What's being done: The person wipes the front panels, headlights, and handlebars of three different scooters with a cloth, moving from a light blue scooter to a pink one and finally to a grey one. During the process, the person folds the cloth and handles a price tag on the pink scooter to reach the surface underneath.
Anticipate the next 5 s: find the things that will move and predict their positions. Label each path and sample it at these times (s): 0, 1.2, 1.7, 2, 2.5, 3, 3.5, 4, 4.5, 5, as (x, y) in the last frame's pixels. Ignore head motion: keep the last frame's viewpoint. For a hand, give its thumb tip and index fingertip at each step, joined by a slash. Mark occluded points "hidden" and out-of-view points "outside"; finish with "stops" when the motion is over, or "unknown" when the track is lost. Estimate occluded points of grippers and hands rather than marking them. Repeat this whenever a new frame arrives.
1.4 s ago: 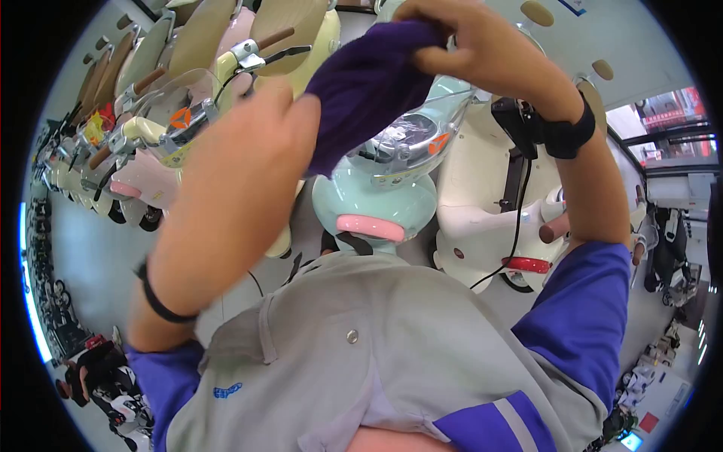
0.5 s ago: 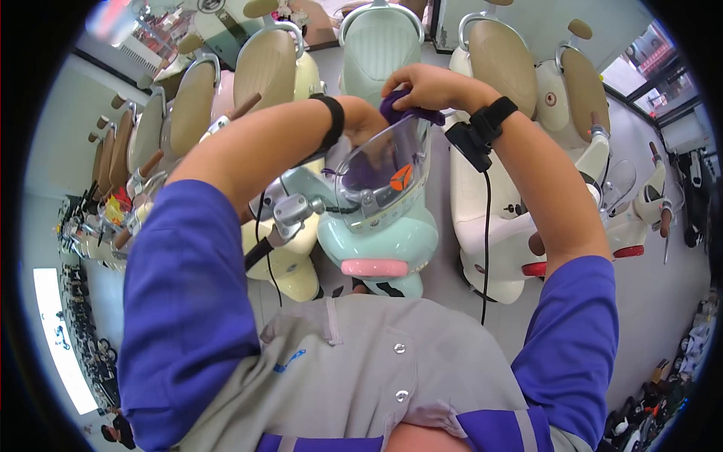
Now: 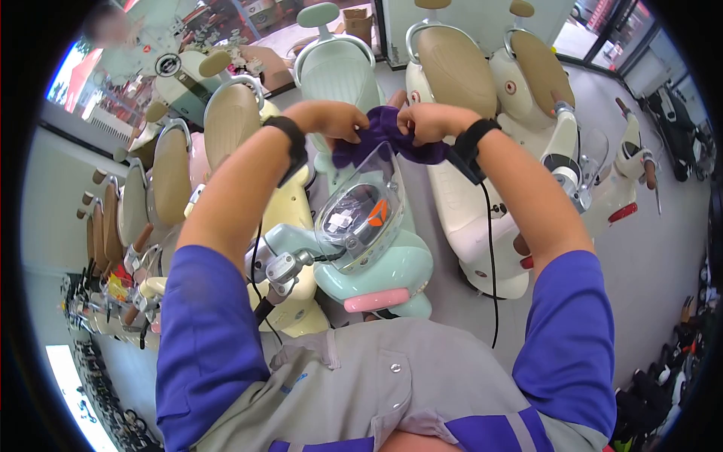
purple cloth: (384, 131) (388, 266) (421, 251) (374, 276) (360, 285) (309, 279) (369, 282) (396, 275) (412, 286) (416, 296)
left hand: (353, 139)/(365, 133) (376, 305)/(375, 283) (412, 282)/(419, 266) (352, 306)/(361, 291) (322, 285)/(331, 268) (320, 296)/(316, 273) (358, 309)/(360, 288) (399, 311)/(396, 292) (393, 313)/(394, 302) (414, 309)/(414, 302)
right hand: (417, 144)/(406, 135) (394, 289)/(389, 268) (423, 269)/(431, 253) (376, 297)/(374, 281) (387, 287)/(398, 280) (326, 311)/(325, 309) (409, 291)/(404, 282) (405, 294)/(404, 271) (406, 304)/(417, 290) (419, 300)/(423, 289)

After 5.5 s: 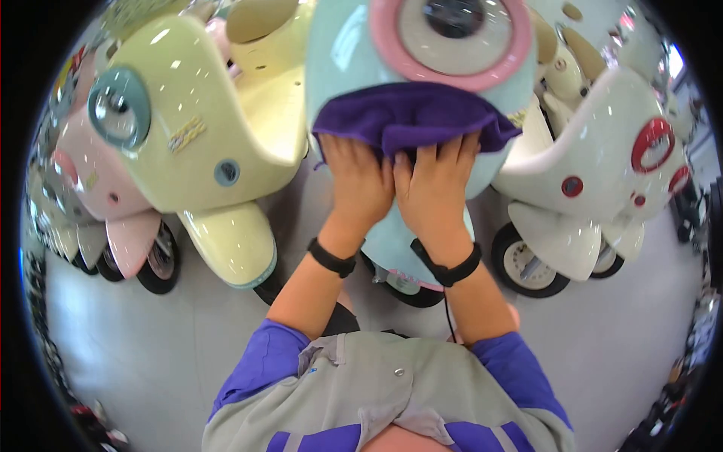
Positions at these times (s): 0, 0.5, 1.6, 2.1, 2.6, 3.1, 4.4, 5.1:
purple cloth: (412, 118) (348, 125) (378, 218) (400, 224) (370, 227) (439, 235) (449, 263) (449, 246)
left hand: (392, 155)/(359, 118) (349, 126)/(330, 99) (374, 226)/(373, 214) (405, 243)/(402, 221) (375, 236)/(374, 223) (441, 263)/(452, 243) (434, 278)/(444, 256) (439, 266)/(456, 251)
right hand: (396, 158)/(417, 116) (349, 148)/(340, 114) (376, 248)/(372, 231) (394, 246)/(393, 226) (371, 257)/(364, 240) (440, 251)/(454, 222) (445, 279)/(459, 254) (451, 261)/(448, 259)

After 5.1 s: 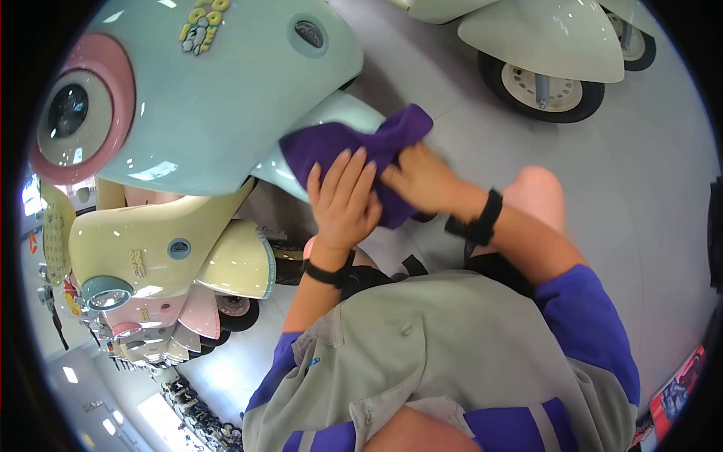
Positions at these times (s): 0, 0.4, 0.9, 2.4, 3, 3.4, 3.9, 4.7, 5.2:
purple cloth: (364, 156) (345, 176) (358, 165) (312, 220) (236, 235) (204, 202) (127, 215) (163, 162) (257, 89)
left hand: (365, 191)/(368, 162) (347, 200)/(323, 163) (345, 202)/(348, 164) (333, 229)/(309, 211) (231, 240)/(213, 236) (234, 178)/(207, 180) (138, 196)/(106, 194) (179, 165)/(129, 165) (243, 120)/(222, 61)
right hand: (379, 172)/(388, 162) (340, 147)/(357, 117) (362, 183)/(356, 163) (325, 253)/(303, 250) (226, 211)/(215, 204) (212, 221)/(186, 222) (125, 233)/(112, 239) (205, 156)/(170, 155) (292, 76)/(303, 18)

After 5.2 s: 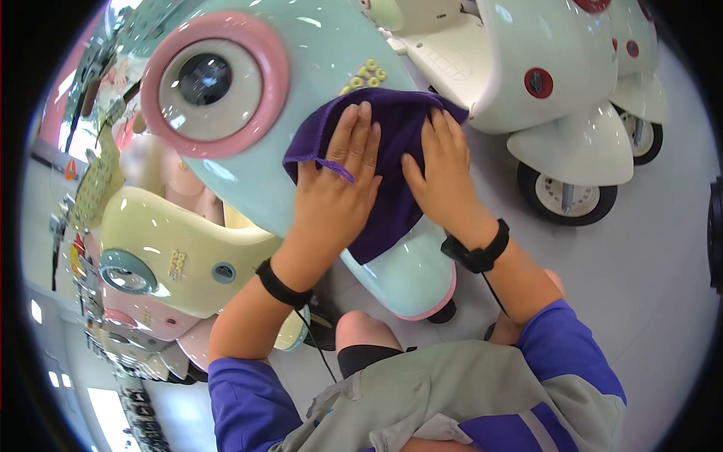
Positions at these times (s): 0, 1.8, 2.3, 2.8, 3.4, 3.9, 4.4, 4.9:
purple cloth: (384, 158) (261, 232) (247, 212) (230, 201) (174, 315) (193, 291) (187, 287) (159, 243)
left hand: (367, 178)/(372, 125) (271, 232)/(244, 215) (262, 214)/(265, 205) (247, 198)/(251, 198) (177, 293)/(162, 289) (208, 283)/(200, 273) (194, 284)/(180, 269) (158, 243)/(140, 226)
right hand: (407, 158)/(428, 117) (285, 238)/(251, 218) (256, 227)/(219, 210) (234, 210)/(197, 199) (164, 294)/(147, 299) (210, 285)/(192, 278) (215, 290)/(195, 274) (176, 266)/(156, 249)

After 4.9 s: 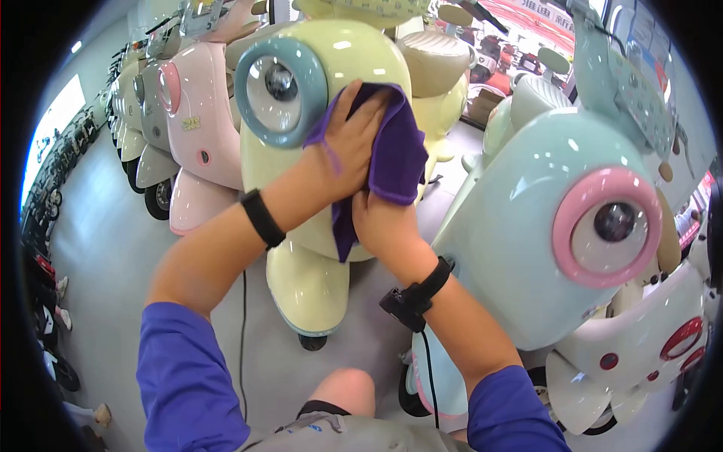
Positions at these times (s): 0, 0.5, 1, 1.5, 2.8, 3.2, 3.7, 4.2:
purple cloth: (382, 153) (371, 128) (312, 19) (356, 25) outside outside outside outside
left hand: (383, 152)/(394, 111) (359, 130)/(368, 89) (306, 36)/(301, 27) (341, 34)/(351, 26) outside outside outside outside
right hand: (357, 188)/(365, 146) (356, 174)/(360, 123) (304, 28)/(300, 12) (353, 30)/(361, 15) outside outside outside outside

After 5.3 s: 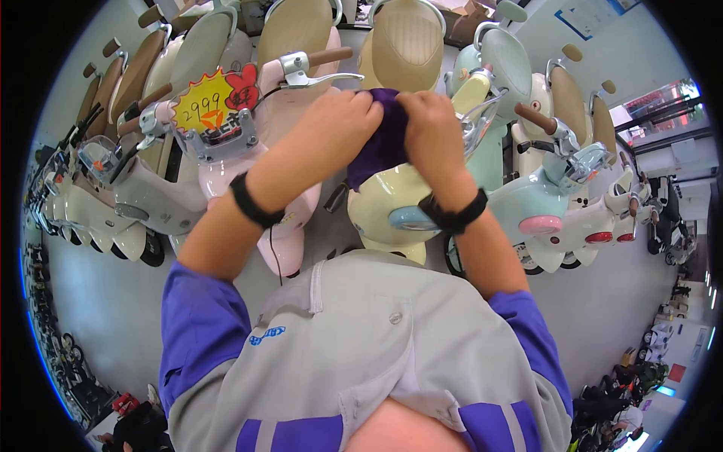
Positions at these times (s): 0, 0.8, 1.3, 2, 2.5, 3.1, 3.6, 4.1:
purple cloth: (384, 136) (399, 162) (446, 186) (485, 202) (431, 198) (405, 175) (416, 194) (413, 189)
left hand: (354, 127)/(372, 114) (414, 201)/(429, 194) (449, 213)/(460, 198) (479, 211)/(488, 204) (384, 176)/(382, 170) (397, 181)/(392, 160) (411, 214)/(405, 188) (409, 219)/(408, 194)
right hand: (411, 112)/(399, 99) (419, 189)/(417, 177) (470, 199)/(470, 186) (499, 203)/(498, 199) (449, 209)/(460, 187) (403, 208)/(411, 181) (421, 212)/(426, 204) (422, 209)/(425, 187)

